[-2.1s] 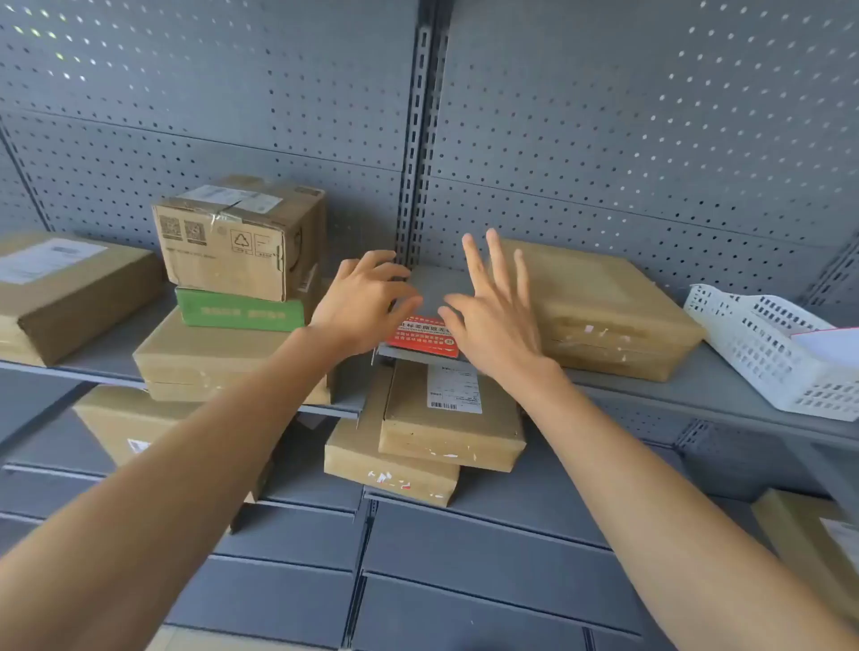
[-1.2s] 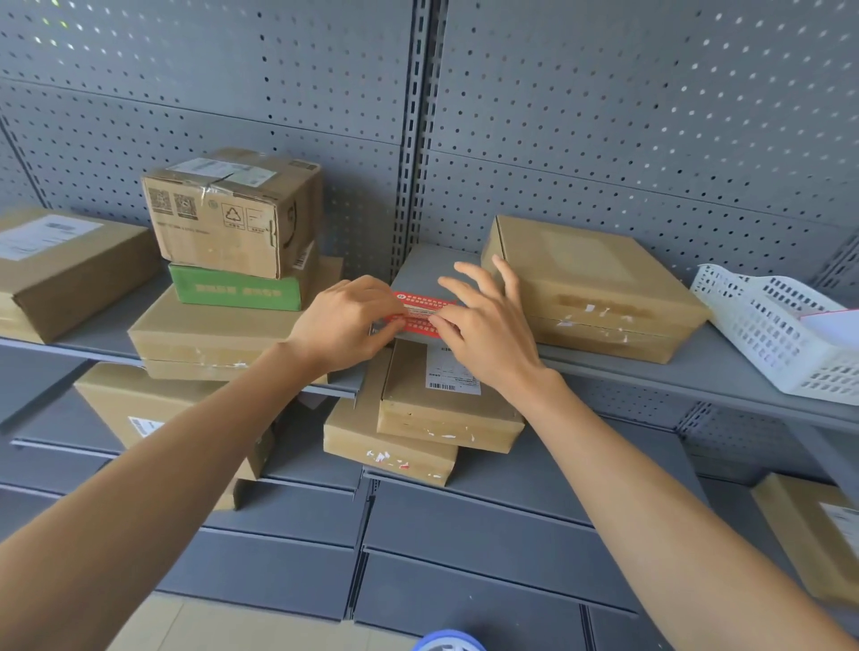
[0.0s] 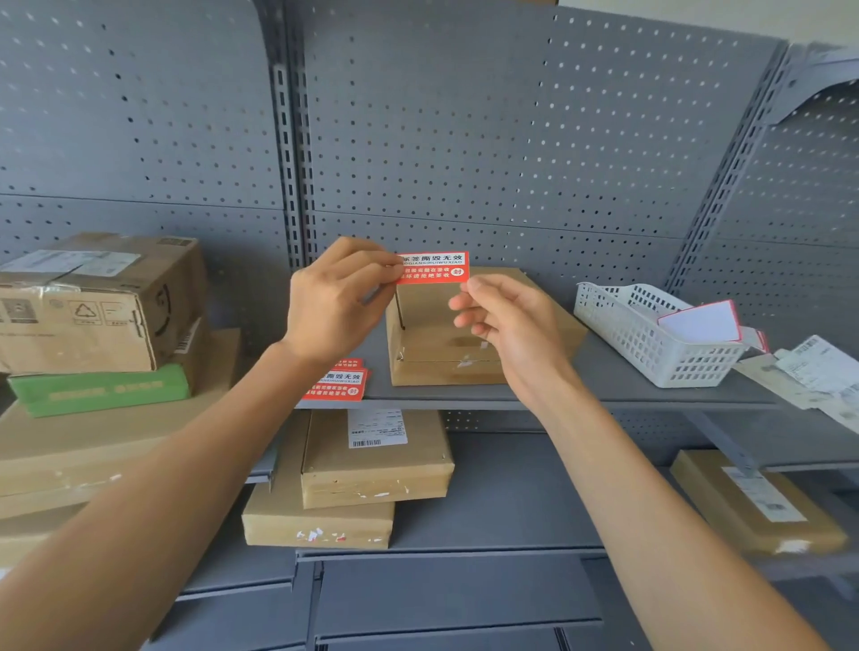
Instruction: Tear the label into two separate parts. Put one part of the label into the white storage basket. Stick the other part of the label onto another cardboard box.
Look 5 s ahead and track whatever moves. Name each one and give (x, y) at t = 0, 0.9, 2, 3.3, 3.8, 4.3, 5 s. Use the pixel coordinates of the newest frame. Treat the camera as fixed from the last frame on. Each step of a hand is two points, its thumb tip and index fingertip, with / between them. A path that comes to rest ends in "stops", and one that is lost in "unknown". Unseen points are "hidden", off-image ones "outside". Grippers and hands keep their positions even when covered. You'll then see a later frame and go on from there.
red and white label sticker: (431, 267) (486, 271) (474, 259) (496, 234) (567, 252) (562, 248) (522, 247)
red-edged white backing paper: hidden hidden (489, 271) (652, 262) (705, 320) (716, 325) (716, 325)
left hand: (397, 271)/(387, 268) (475, 266)/(487, 278) (463, 269)/(463, 284) (463, 231)/(471, 241) (538, 245)/(545, 256) (533, 240)/(540, 254) (517, 248)/(501, 267)
right hand: (472, 286)/(461, 291) (501, 271)/(487, 285) (507, 295)/(502, 297) (688, 284)/(677, 285) (753, 330)/(750, 346) (729, 269)/(725, 282) (530, 225)/(525, 265)

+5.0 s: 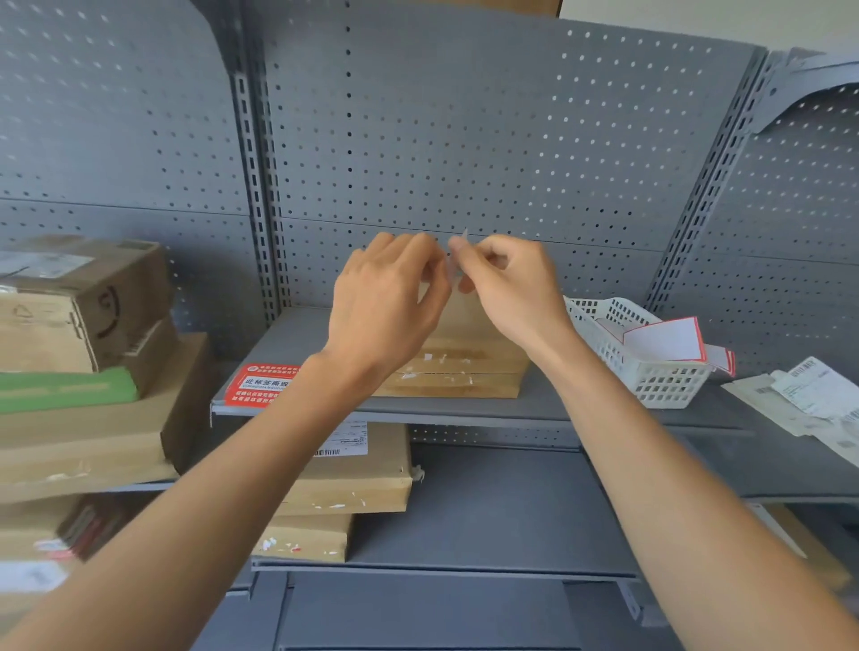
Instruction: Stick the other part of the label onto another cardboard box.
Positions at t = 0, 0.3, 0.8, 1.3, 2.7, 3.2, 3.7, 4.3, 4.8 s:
red and white label sticker: (451, 258) (432, 252) (446, 297) (439, 381) (443, 374) (438, 372) (431, 370) (428, 362) (441, 305)
flat brown cardboard box: (454, 342) (454, 342) (454, 342) (454, 342) (454, 342) (454, 342) (454, 342) (426, 321) (439, 296)
left hand: (438, 258)/(427, 278) (443, 272)/(440, 279) (403, 283)/(407, 297) (403, 372)/(407, 376) (409, 364)/(408, 371) (406, 361)/(405, 370) (377, 358)/(361, 359) (413, 333)/(371, 294) (427, 272)/(387, 262)
right hand: (458, 235)/(459, 276) (470, 262)/(457, 276) (486, 298)/(477, 315) (471, 381)/(473, 396) (473, 371)/(482, 389) (467, 368)/(477, 390) (479, 367)/(498, 381) (450, 333)/(490, 315) (449, 277)/(507, 268)

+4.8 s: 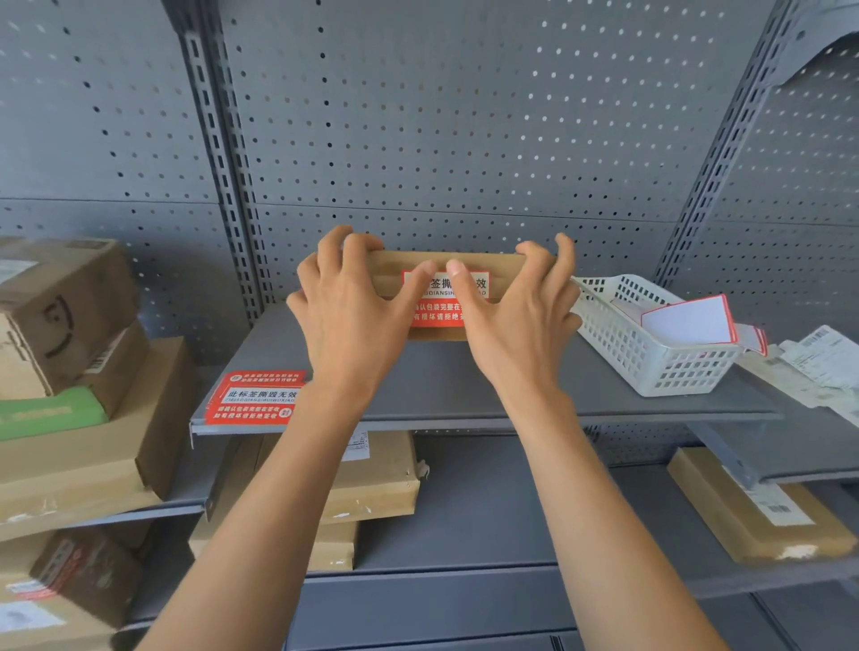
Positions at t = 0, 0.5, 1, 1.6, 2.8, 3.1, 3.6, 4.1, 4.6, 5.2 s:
red and white label sticker: (444, 298) (434, 298) (433, 302) (426, 292) (418, 292) (418, 290) (425, 297) (421, 302) (419, 312) (424, 313)
flat brown cardboard box: (443, 289) (430, 287) (426, 293) (419, 288) (411, 289) (408, 289) (420, 294) (417, 297) (414, 307) (420, 309)
left hand: (429, 262)/(380, 252) (396, 257)/(376, 249) (380, 260)/(373, 233) (411, 282)/(357, 220) (390, 298)/(352, 219) (409, 309)/(355, 218) (398, 318)/(362, 221) (381, 286)/(357, 229) (370, 272)/(360, 246) (406, 332)/(365, 244)
right hand: (454, 266)/(517, 251) (476, 263)/(509, 254) (496, 266)/(505, 255) (452, 278)/(501, 230) (455, 290)/(498, 222) (427, 295)/(495, 221) (456, 315)/(491, 237) (474, 294)/(485, 243) (454, 278)/(477, 264) (441, 333)/(487, 253)

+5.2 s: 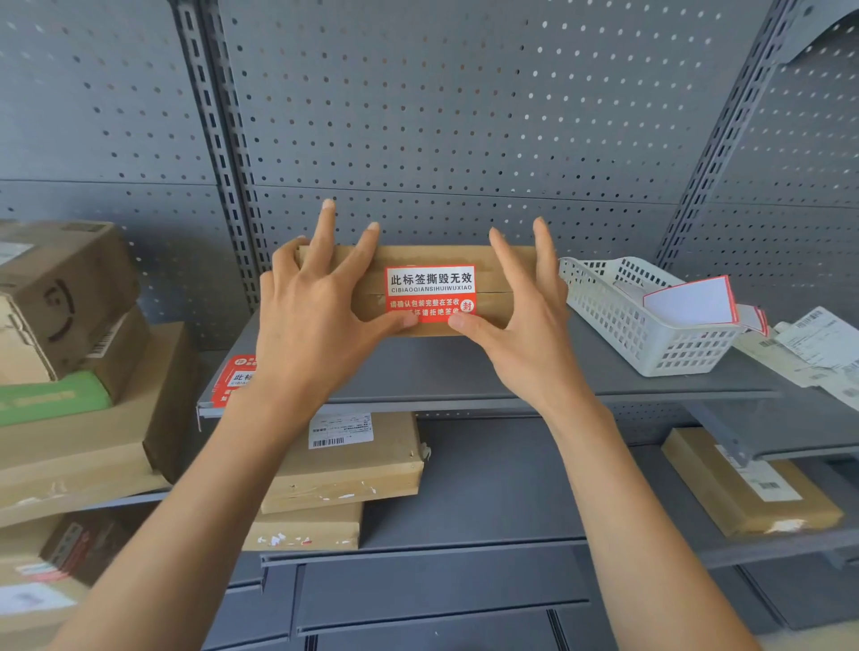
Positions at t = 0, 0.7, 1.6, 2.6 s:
red and white label sticker: (431, 294) (429, 301) (420, 334) (426, 355)
flat brown cardboard box: (429, 289) (426, 289) (414, 299) (420, 305)
left hand: (414, 313)/(371, 224) (396, 317)/(368, 236) (370, 305)/(361, 279) (354, 331)/(354, 295)
right hand: (448, 314)/(494, 233) (473, 318)/(489, 237) (459, 308)/(469, 278) (488, 350)/(492, 299)

